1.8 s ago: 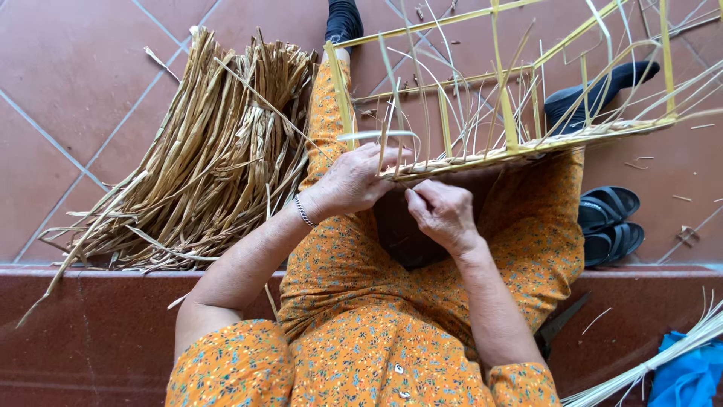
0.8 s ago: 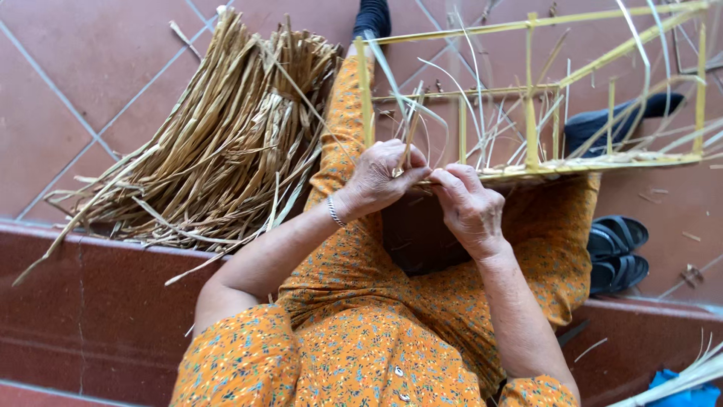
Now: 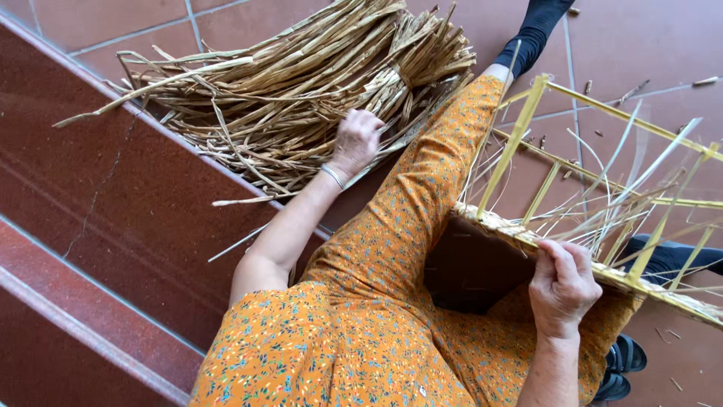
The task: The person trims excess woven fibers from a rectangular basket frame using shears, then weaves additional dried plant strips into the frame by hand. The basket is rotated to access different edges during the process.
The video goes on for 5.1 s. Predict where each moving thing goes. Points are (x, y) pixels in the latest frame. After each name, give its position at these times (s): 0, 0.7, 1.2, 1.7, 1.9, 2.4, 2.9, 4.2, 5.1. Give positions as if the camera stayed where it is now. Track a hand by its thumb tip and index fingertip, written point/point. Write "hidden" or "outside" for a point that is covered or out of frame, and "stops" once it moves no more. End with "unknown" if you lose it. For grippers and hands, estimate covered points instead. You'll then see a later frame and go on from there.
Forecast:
rectangular woven basket frame: (599, 209) (602, 210) (593, 208) (607, 202) (604, 205) (597, 205) (599, 206) (600, 208) (620, 235)
long dried plant strip: hidden hidden hidden hidden hidden hidden hidden (328, 186) (354, 216)
left hand: (385, 128)/(387, 122) (345, 137)/(344, 135) (293, 176)/(290, 169) (365, 86)/(364, 88) (355, 81)/(355, 87) (359, 144)/(351, 125) (330, 99)/(337, 87) (341, 166)/(347, 148) (392, 222)/(393, 219)
right hand: (541, 243)/(544, 243) (543, 242)/(544, 243) (545, 241)/(546, 242) (548, 244)/(549, 243) (547, 244)/(548, 244) (544, 244)/(545, 244) (541, 245)/(545, 243) (537, 245)/(544, 242) (502, 272)/(503, 261)

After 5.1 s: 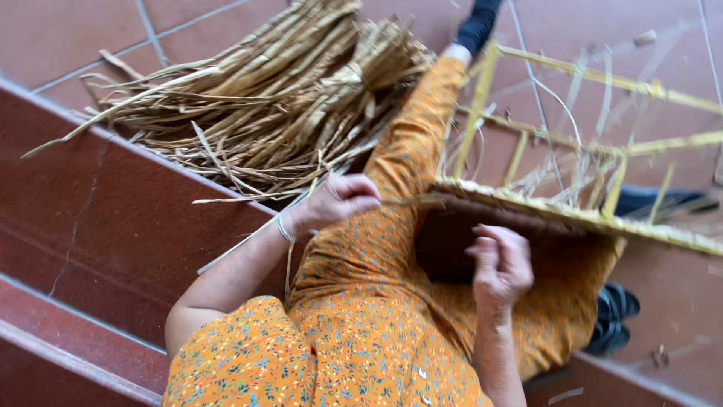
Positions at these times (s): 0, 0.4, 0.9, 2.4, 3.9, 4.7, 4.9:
long dried plant strip: (339, 203) (433, 237) (544, 310) (562, 296) (535, 318) (537, 323) (573, 322)
black-handled shears: hidden (545, 394) (545, 394) (545, 394) (521, 396) (507, 388) (529, 401)
left hand: (376, 203)/(377, 201) (510, 284)/(510, 274) (570, 322)/(545, 329) (491, 290)/(502, 286) (519, 314)/(517, 313) (524, 327)/(519, 324) (522, 312)/(523, 310)
right hand: (486, 232)/(486, 222) (545, 287)/(527, 271) (702, 351)/(681, 340) (673, 406)/(664, 403) outside/(515, 377) (490, 396)/(505, 371) (516, 398)/(525, 387)

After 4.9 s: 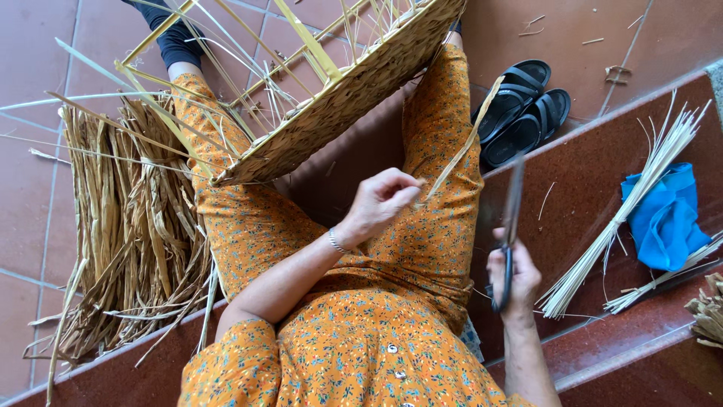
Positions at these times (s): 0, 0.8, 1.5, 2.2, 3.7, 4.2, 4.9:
rectangular woven basket frame: (305, 66) (305, 66) (286, 42) (298, 38) (296, 40) (289, 40) (290, 37)
long dried plant strip: (458, 156) (423, 164) (390, 150) (375, 141) (370, 151) (363, 182) (434, 206)
left hand: (415, 192)/(417, 188) (370, 201)/(368, 194) (227, 159)/(233, 151) (247, 162)/(255, 155) (240, 149)/(238, 149) (260, 159)/(255, 149) (263, 160)/(252, 155)
right hand: (494, 252)/(501, 233) (379, 210)/(374, 193) (292, 179)/(292, 177) (271, 163)/(277, 163) (284, 172)/(284, 165) (349, 194)/(346, 176) (557, 201)/(540, 203)

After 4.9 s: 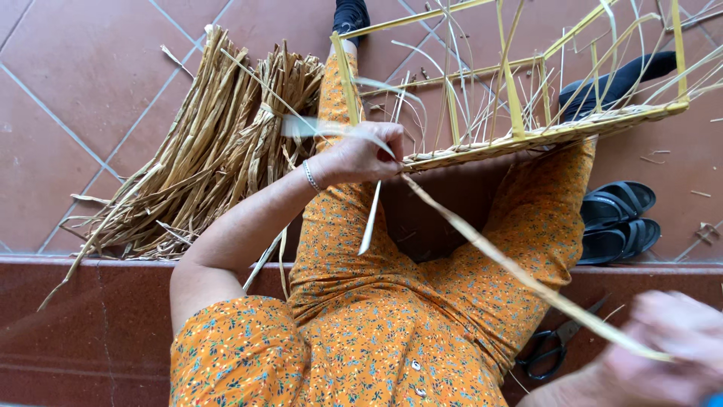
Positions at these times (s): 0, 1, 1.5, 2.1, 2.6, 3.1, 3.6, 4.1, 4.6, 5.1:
long dried plant strip: (531, 280) (426, 205) (412, 183) (413, 183) (419, 186) (407, 195) (425, 184) (411, 176) (436, 178) (482, 253)
left hand: (398, 167)/(393, 159) (402, 170)/(400, 158) (403, 133)/(404, 128) (409, 162)/(410, 155) (408, 156)/(412, 147) (383, 179)/(409, 135) (398, 166)/(407, 142) (399, 164)/(407, 144) (402, 175)/(395, 166) (407, 168)/(399, 158)
right hand: (672, 339)/(650, 330) (408, 172)/(416, 165) (405, 172)/(415, 174) (412, 172)/(419, 172) (410, 170)/(417, 168) (423, 187)/(428, 184) (452, 218)/(456, 211) (410, 187)/(412, 187) (454, 178)/(463, 184) (502, 282)/(501, 266)

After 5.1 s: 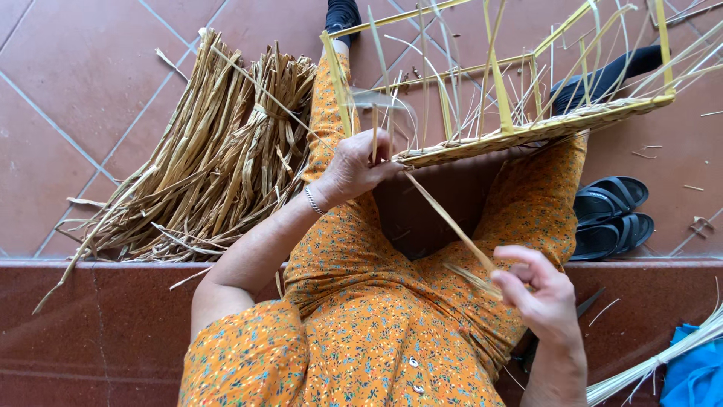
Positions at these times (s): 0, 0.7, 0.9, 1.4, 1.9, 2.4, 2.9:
long dried plant strip: (474, 249) (525, 259) (456, 262) (417, 199) (413, 172) (417, 171) (403, 175)
left hand: (398, 165)/(390, 155) (375, 163)/(397, 135) (381, 133)/(394, 122) (391, 153)/(400, 137) (413, 141)/(409, 129) (408, 159)/(411, 145) (412, 159)/(415, 152)
right hand: (494, 276)/(493, 261) (661, 307)/(645, 297) (476, 250)/(465, 245) (418, 177)/(407, 194) (425, 167)/(431, 164) (419, 164)/(427, 163) (412, 168)/(422, 166)

